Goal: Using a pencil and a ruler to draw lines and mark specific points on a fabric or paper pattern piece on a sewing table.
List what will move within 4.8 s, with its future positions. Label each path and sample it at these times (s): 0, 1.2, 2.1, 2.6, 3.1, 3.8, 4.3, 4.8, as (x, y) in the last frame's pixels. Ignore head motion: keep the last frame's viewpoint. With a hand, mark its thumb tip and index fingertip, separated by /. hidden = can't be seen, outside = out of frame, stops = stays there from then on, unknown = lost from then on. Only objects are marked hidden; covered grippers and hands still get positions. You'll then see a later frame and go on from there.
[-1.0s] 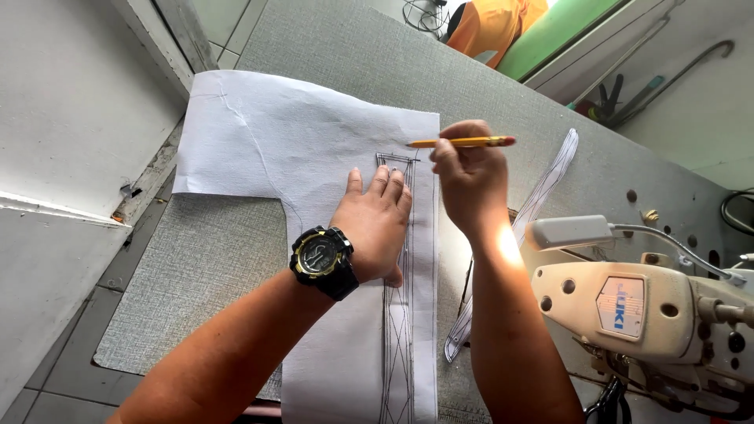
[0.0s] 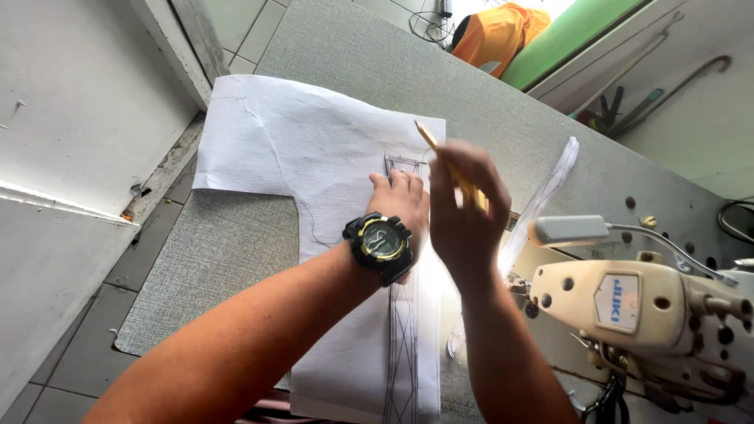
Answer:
yellow pencil: (455, 168) (376, 207) hidden hidden hidden hidden hidden hidden
wide paper pattern strip with crossed lines: (404, 294) (404, 294) (404, 294) (415, 304) (465, 333) (454, 349) (437, 398) (377, 375)
narrow curved paper pattern strip: (518, 236) (518, 236) (518, 236) (518, 236) (518, 236) (474, 287) (443, 338) (417, 310)
left hand: (418, 227)/(417, 196) (432, 231)/(412, 166) (409, 284)/(410, 180) (390, 275)/(371, 231) (395, 250)/(390, 228) outside outside outside
right hand: (440, 158)/(439, 151) (366, 263)/(370, 258) outside/(441, 398) (434, 413)/(454, 356) outside/(499, 390) outside/(495, 418) outside outside

